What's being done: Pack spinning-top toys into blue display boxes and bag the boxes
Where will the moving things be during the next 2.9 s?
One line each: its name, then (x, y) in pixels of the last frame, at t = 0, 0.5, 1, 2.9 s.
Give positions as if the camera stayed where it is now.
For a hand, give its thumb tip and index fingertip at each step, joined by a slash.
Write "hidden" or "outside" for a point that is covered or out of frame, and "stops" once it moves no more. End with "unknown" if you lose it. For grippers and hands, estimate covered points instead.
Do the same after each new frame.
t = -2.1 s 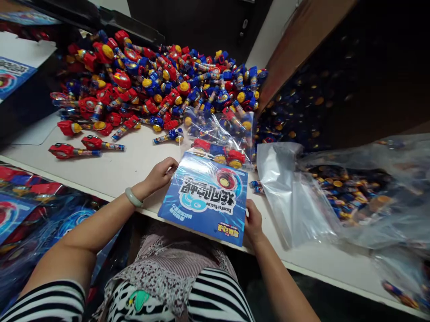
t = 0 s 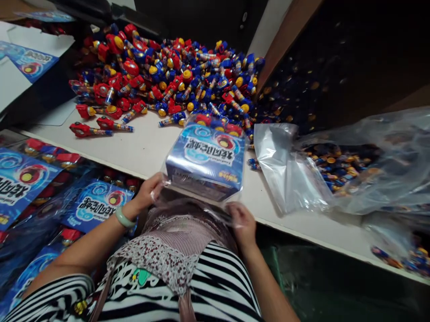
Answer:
clear plastic packaging bag: (200, 183) (203, 200) (189, 195) (199, 204)
left hand: (164, 181)/(166, 184) (142, 203)/(143, 200) (137, 190)/(142, 200) (134, 200)/(138, 194)
right hand: (233, 206)/(227, 207) (259, 243)/(262, 238) (262, 209)/(258, 214) unknown

